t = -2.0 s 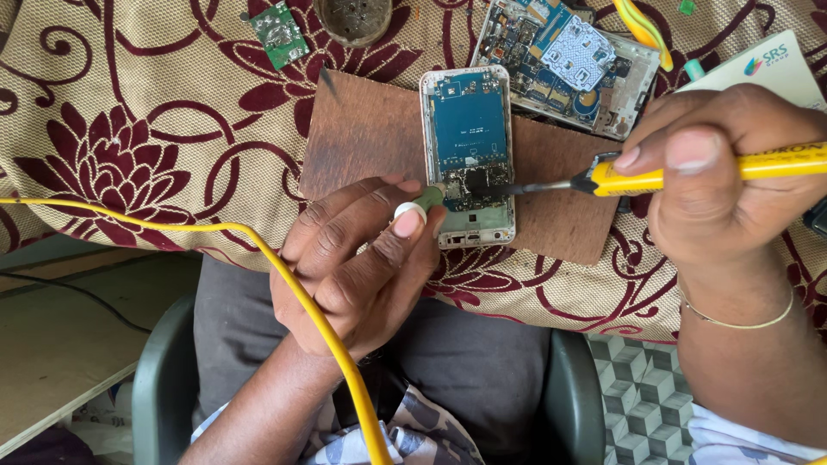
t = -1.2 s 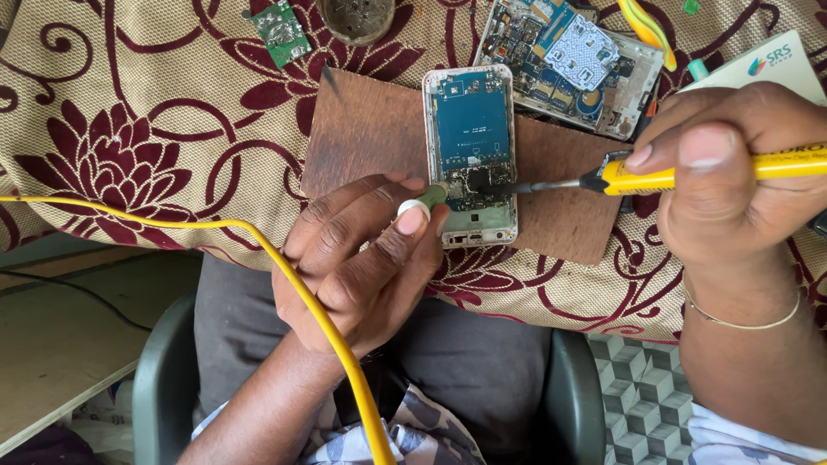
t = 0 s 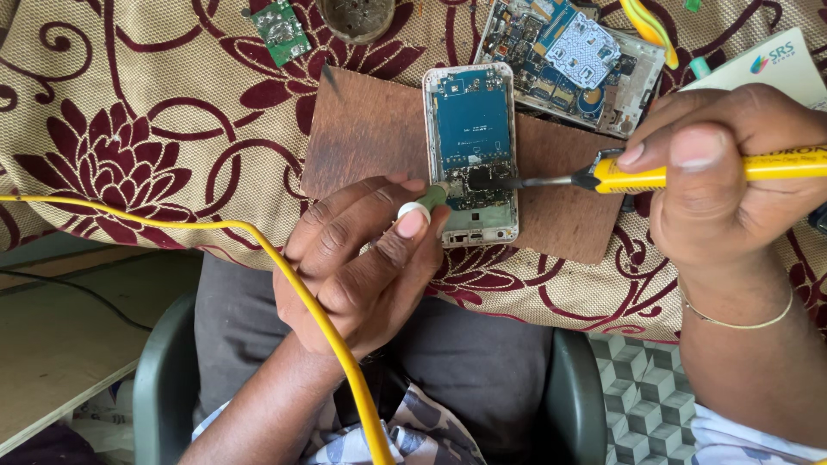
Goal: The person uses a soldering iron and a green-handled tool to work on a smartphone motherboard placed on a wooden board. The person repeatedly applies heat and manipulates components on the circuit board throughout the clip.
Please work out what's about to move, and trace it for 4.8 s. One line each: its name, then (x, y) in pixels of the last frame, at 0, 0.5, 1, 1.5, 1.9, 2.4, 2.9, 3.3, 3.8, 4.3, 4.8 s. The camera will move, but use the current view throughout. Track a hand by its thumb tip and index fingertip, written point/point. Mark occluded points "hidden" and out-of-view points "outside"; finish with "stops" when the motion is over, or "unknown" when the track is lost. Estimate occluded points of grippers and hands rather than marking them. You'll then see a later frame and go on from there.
yellow soldering iron: (643, 174) (648, 177) (648, 179) (651, 181) (665, 179) (669, 178) (633, 160) (633, 169) (638, 181) (648, 183) (643, 187)
right hand: (693, 145)/(658, 159) (704, 144)/(668, 160) (709, 145)/(674, 159) (708, 149)/(675, 163) (737, 134)/(687, 165) (733, 141)/(686, 157) (691, 131)/(659, 144) (685, 140)/(653, 154) (693, 157)/(655, 166) (706, 154)/(670, 162) (706, 156)/(666, 166)

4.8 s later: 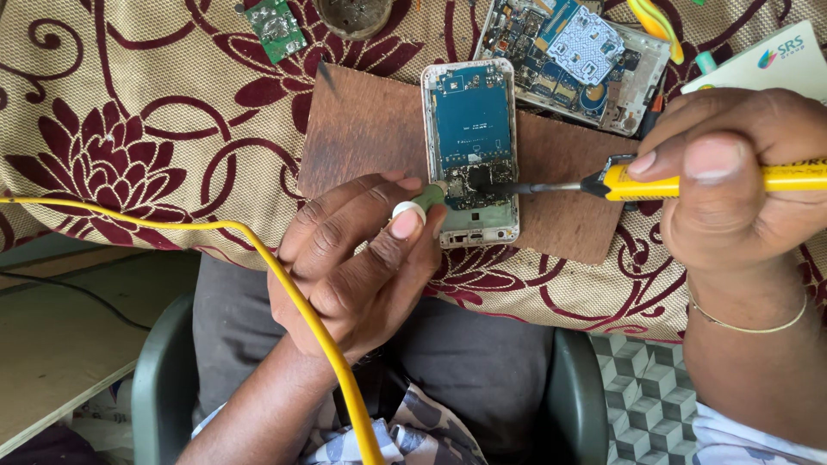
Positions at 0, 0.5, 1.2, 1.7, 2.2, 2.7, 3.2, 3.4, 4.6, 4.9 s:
right hand: (722, 150)/(678, 160) (732, 143)/(691, 159) (703, 168)/(658, 168) (692, 168)/(654, 164) (700, 172)/(658, 166) (715, 170)/(664, 167) (718, 167)/(671, 164) (722, 165)/(675, 169) (722, 169)/(674, 167) (730, 165)/(676, 170)

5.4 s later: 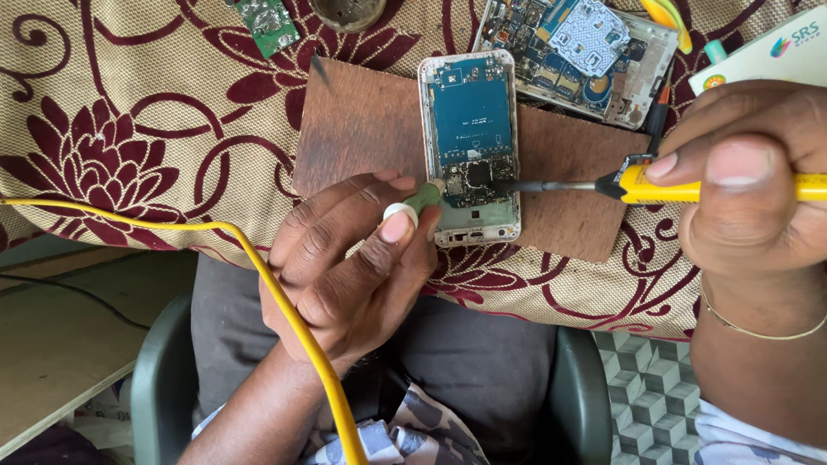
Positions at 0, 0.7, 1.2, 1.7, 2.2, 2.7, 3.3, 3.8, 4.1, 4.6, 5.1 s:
yellow soldering iron: (672, 187) (677, 163) (652, 169) (647, 174) (647, 177) (633, 189) (644, 190) (655, 191) stops
green-handled tool with white cap: (416, 204) (414, 207) (413, 205) (416, 204) (417, 204) (416, 203) (417, 203) (416, 204) (420, 203) (435, 224) (437, 226)
left hand: (437, 215)/(411, 208) (441, 213)/(398, 222) (441, 213)/(393, 221) (444, 213)/(397, 226) (442, 213)/(400, 223) (442, 212)/(402, 218) (437, 212)/(407, 212) (438, 214)/(408, 214) (444, 213)/(404, 219) (453, 232)/(418, 237) (455, 238)/(423, 242)
right hand: (741, 153)/(697, 157) (737, 134)/(685, 151) (721, 136)/(679, 154) (721, 152)/(676, 158) (721, 152)/(673, 157) (694, 168)/(650, 164) (708, 164)/(658, 163) (724, 159)/(680, 162) (725, 162)/(672, 163) (722, 161)/(669, 161) (721, 162)/(678, 161)

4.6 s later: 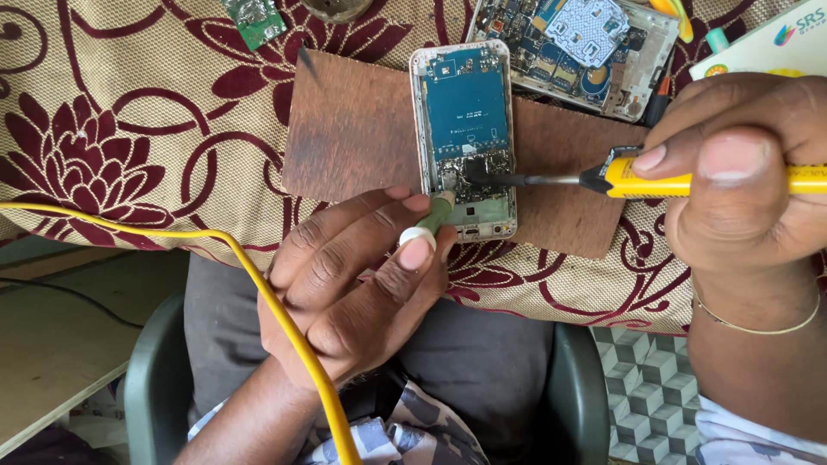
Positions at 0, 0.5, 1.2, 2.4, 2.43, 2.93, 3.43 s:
yellow soldering iron: (659, 181) (661, 181) (657, 179) (645, 172) stops
left hand: (451, 227)/(413, 237) (453, 234)/(419, 242) (453, 242)/(435, 236) (458, 250)/(427, 248) (457, 250)/(427, 248) stops
right hand: (738, 149)/(678, 148) (737, 150)/(687, 148) (735, 152)/(672, 149) (717, 134)/(674, 140) (714, 135)/(670, 143) (711, 136)/(661, 148) (718, 133)/(671, 144)

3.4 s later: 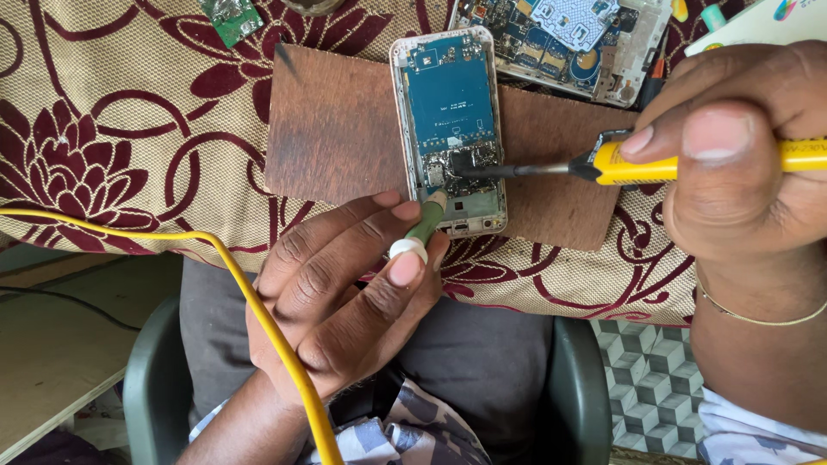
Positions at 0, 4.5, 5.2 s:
left hand: (446, 245)/(409, 254) (446, 259)/(428, 249) (436, 250)/(411, 247)

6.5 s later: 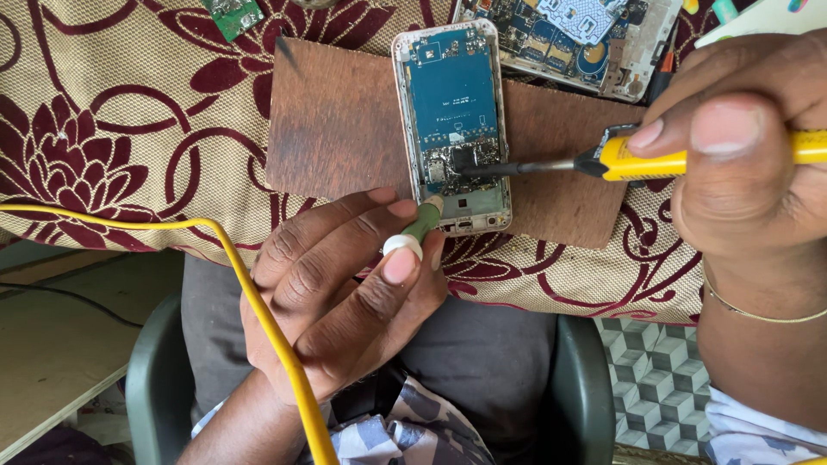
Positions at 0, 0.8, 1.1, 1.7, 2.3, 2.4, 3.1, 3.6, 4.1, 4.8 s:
green-handled tool with white cap: (419, 226) (422, 226) (424, 225) (423, 225) (423, 223) (423, 223) (429, 223) (432, 223) stops
left hand: (439, 247)/(413, 241) (444, 243)/(418, 245) (441, 250)/(419, 247) (439, 255)/(418, 244) (436, 255)/(419, 247) (437, 256)/(421, 248) (444, 256)/(426, 249) (446, 257)/(433, 249) (448, 260)/(438, 249) (452, 261)/(439, 249)

